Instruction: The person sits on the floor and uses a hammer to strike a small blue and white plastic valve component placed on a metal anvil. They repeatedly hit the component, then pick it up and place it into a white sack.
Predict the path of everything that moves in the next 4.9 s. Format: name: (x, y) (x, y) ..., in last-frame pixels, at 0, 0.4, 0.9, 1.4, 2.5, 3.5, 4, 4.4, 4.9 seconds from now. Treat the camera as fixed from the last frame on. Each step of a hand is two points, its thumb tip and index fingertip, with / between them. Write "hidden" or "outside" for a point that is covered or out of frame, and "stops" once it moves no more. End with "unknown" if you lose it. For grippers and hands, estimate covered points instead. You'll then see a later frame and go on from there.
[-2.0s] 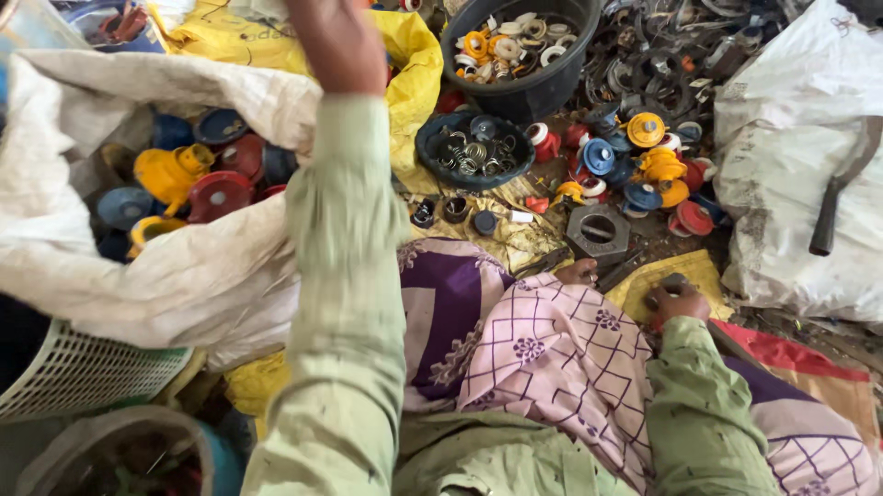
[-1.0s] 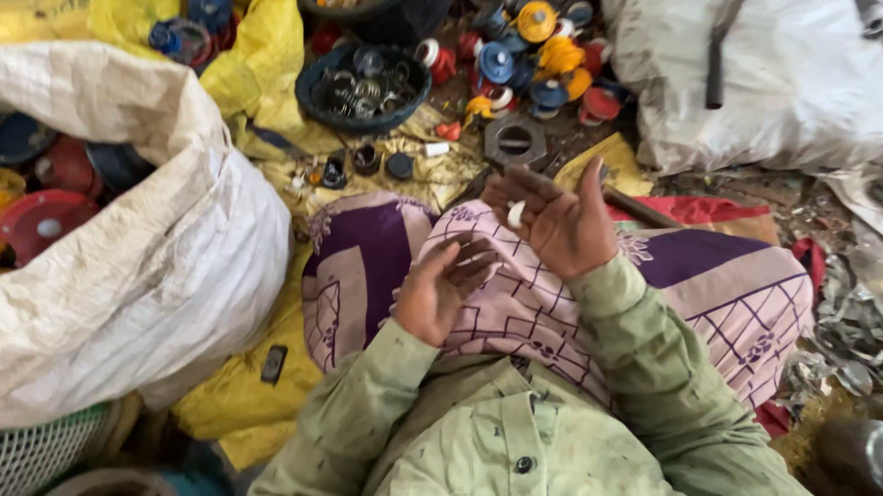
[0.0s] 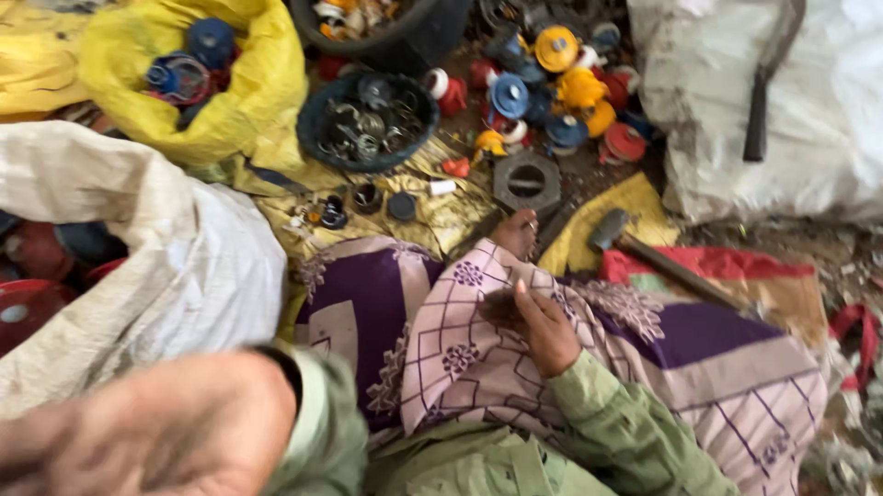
blue and white plastic valve: (566, 134) (566, 134) (566, 134) (563, 140) (551, 185) (526, 203) (522, 199) (521, 198) (501, 189)
left hand: (300, 208)/(280, 182) (354, 64)/(320, 43) (406, 174)/(412, 169) (421, 158)/(429, 156) (463, 184)/(468, 189) (514, 223)/(509, 175) (515, 220)/(502, 183) (515, 221)/(501, 183) (506, 213)/(492, 166)
right hand: (523, 286)/(493, 297) (527, 286)/(500, 293) (568, 205)/(578, 188) (543, 155)/(579, 116) (561, 193)/(573, 180) (544, 174)/(544, 193) (550, 173)/(540, 198) (544, 174)/(537, 195) (525, 180)/(522, 169)

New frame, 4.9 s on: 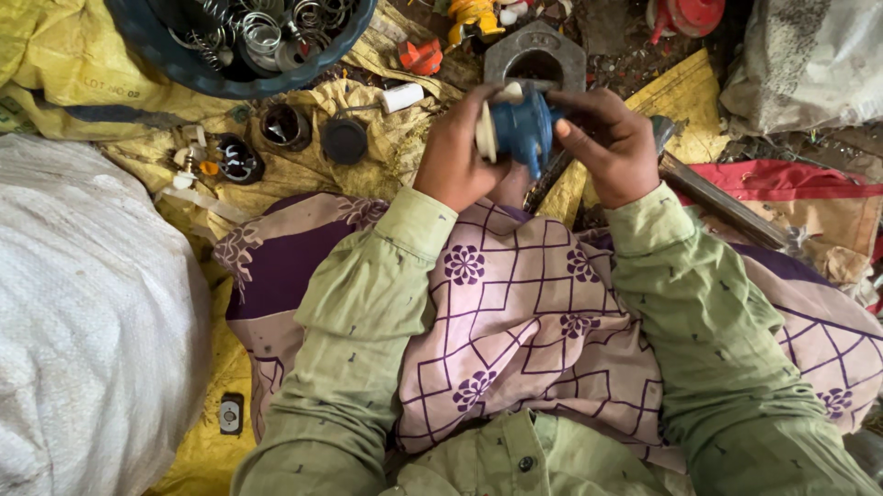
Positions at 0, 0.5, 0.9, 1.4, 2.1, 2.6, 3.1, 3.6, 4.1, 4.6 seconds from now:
hammer with wooden handle: (701, 189) (701, 189) (701, 189) (668, 171) (654, 176) (554, 191) (653, 198) (622, 207) (535, 179) (515, 177)
blue and white plastic valve: (516, 130) (474, 108) (476, 92) (457, 81) (483, 103) (480, 107) stops
left hand: (517, 162)/(501, 82) (477, 136)/(441, 85) (476, 127)/(477, 135) (469, 110)/(449, 87) (497, 141)/(467, 112) (496, 151)/(481, 144) (500, 155)/(478, 139) stops
right hand: (560, 124)/(555, 97) (809, 71)/(789, 64) (652, 125)/(670, 108) (670, 167)/(692, 157) (660, 157)/(708, 152) (657, 140)/(649, 136) (704, 154)/(672, 155) (679, 153)/(650, 165) (595, 147)/(592, 146) (538, 160)/(576, 160)

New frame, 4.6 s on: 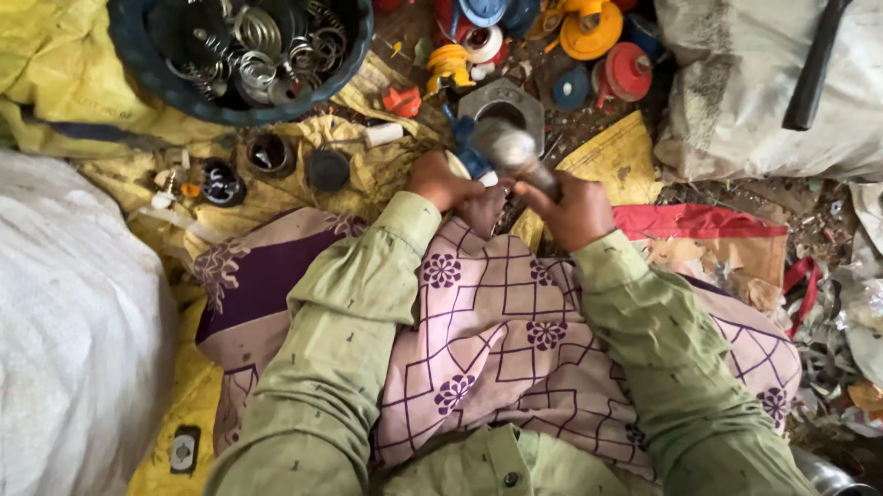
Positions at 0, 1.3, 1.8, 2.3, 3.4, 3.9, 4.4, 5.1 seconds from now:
hammer with wooden handle: (524, 163) (620, 144) (535, 159) (583, 141) (556, 148) (520, 163) (530, 155) (548, 149)
left hand: (481, 186)/(461, 172) (480, 189)/(469, 181) (481, 178)/(448, 140) (467, 169)/(463, 162) (467, 155)/(465, 155) (484, 183)/(461, 173) (482, 177)/(473, 174) (477, 175)/(471, 172)
right hand: (517, 190)/(548, 192) (605, 180)/(594, 181) (531, 187)/(555, 187) (574, 169)/(581, 189) (552, 176)/(563, 184) (519, 188)/(550, 186) (527, 189)/(556, 198) (551, 183)/(576, 187)

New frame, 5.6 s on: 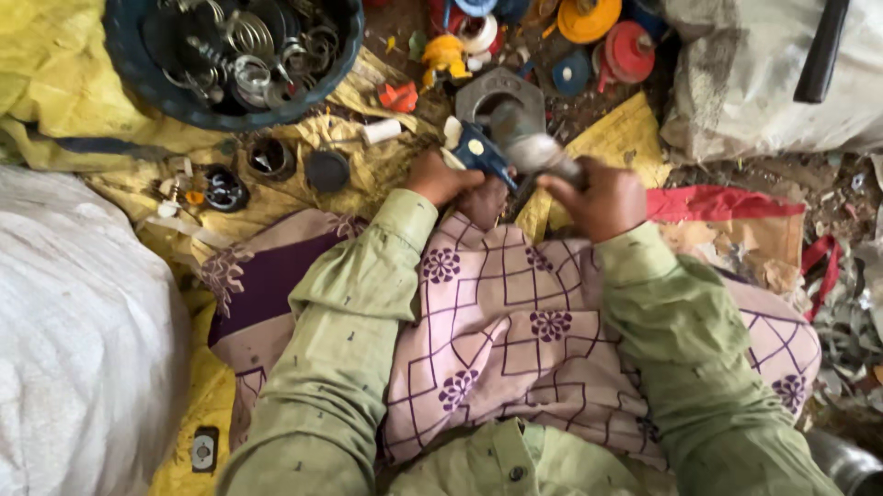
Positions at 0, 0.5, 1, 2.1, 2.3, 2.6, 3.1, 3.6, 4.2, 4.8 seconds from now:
hammer with wooden handle: (541, 154) (530, 156) (536, 170) (507, 154) (534, 150) (640, 146) (613, 153) (606, 147) (509, 172) (510, 160)
blue and white plastic valve: (475, 150) (475, 150) (469, 145) (463, 141) (477, 148) (476, 140) (480, 127) (465, 142) (462, 138) (461, 147)
left hand: (478, 175)/(470, 166) (477, 175)/(466, 166) (477, 178)/(466, 166) (483, 177)/(460, 174) (482, 178)/(455, 147) (485, 163)/(443, 107) (486, 156)/(448, 110) (467, 169)/(430, 122) (477, 177)/(439, 145) (475, 178)/(442, 151)
right hand: (541, 181)/(573, 176) (529, 183)/(564, 180) (544, 199)/(579, 198) (516, 188)/(542, 174) (535, 185)/(565, 171) (622, 192)/(625, 166) (596, 183)/(595, 169) (596, 180)/(593, 174) (516, 201)/(550, 196) (512, 188)/(544, 188)

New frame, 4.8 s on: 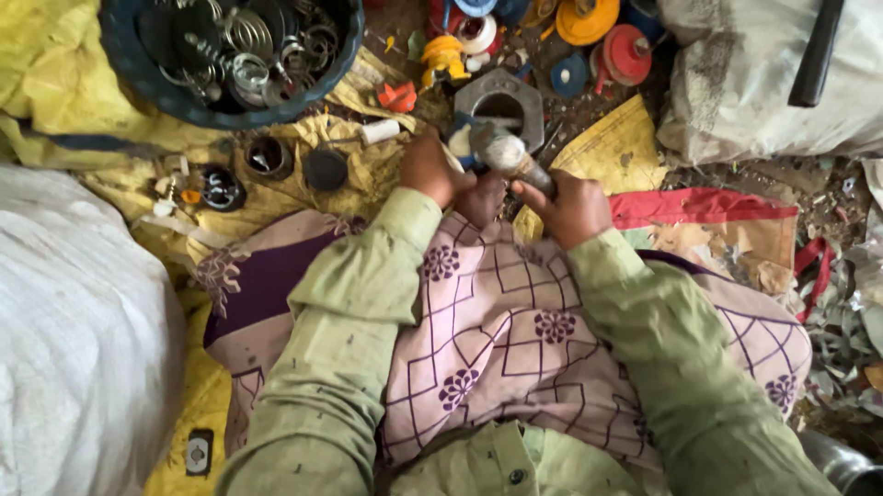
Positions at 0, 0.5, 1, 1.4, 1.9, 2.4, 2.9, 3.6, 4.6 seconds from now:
hammer with wooden handle: (513, 158) (522, 151) (593, 133) (511, 145) (527, 142) (564, 142) (654, 136) (515, 153) (639, 144)
left hand: (476, 175)/(444, 148) (468, 178)/(437, 146) (478, 182)/(447, 142) (493, 186)/(450, 138) (488, 181)/(453, 149) stops
right hand: (514, 186)/(547, 187) (526, 180)/(556, 178) (581, 171)/(580, 180) (512, 179)/(546, 183) (528, 174)/(554, 173) (552, 172)/(563, 185) (640, 177)/(621, 164) (519, 182)/(553, 187) (559, 174)/(579, 179)

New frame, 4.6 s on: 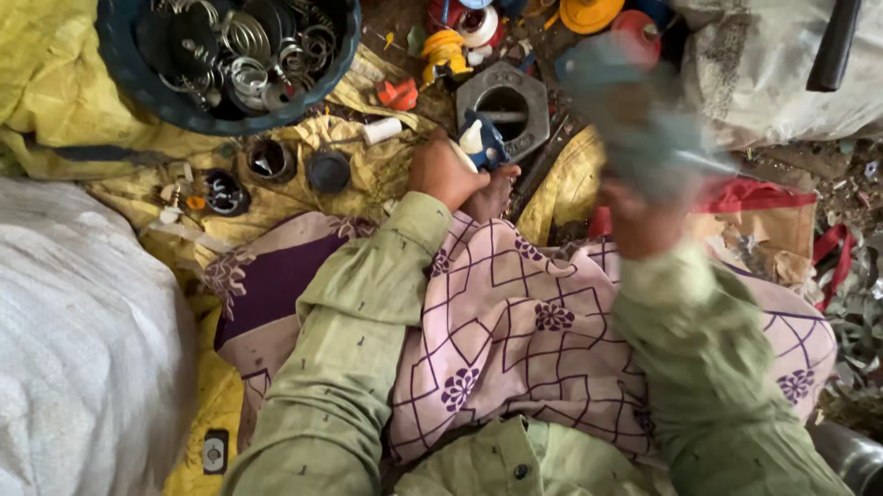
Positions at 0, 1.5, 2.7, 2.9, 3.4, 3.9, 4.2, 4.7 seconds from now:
hammer with wooden handle: (642, 135) (588, 171) (653, 212) stops
blue and white plastic valve: (477, 143) (468, 150) (511, 156) (510, 147) (501, 141) (471, 116) (488, 126) (444, 143)
curved blue plastic fragment: hidden hidden hidden hidden (538, 154) (547, 154) (571, 148) hidden
left hand: (484, 173)/(448, 143) (473, 176)/(441, 131) (518, 181)/(500, 125) (520, 174)/(494, 122) (517, 162)/(478, 118) (494, 149)/(443, 104) (516, 160)/(460, 108) (442, 163)/(432, 126)
right hand: (561, 168)/(582, 171) (579, 200)/(616, 183) (551, 137)/(539, 137) (561, 133)/(548, 136) (559, 140)/(543, 136) (574, 131)/(553, 131) (549, 143)/(552, 143) (566, 127)/(564, 133)

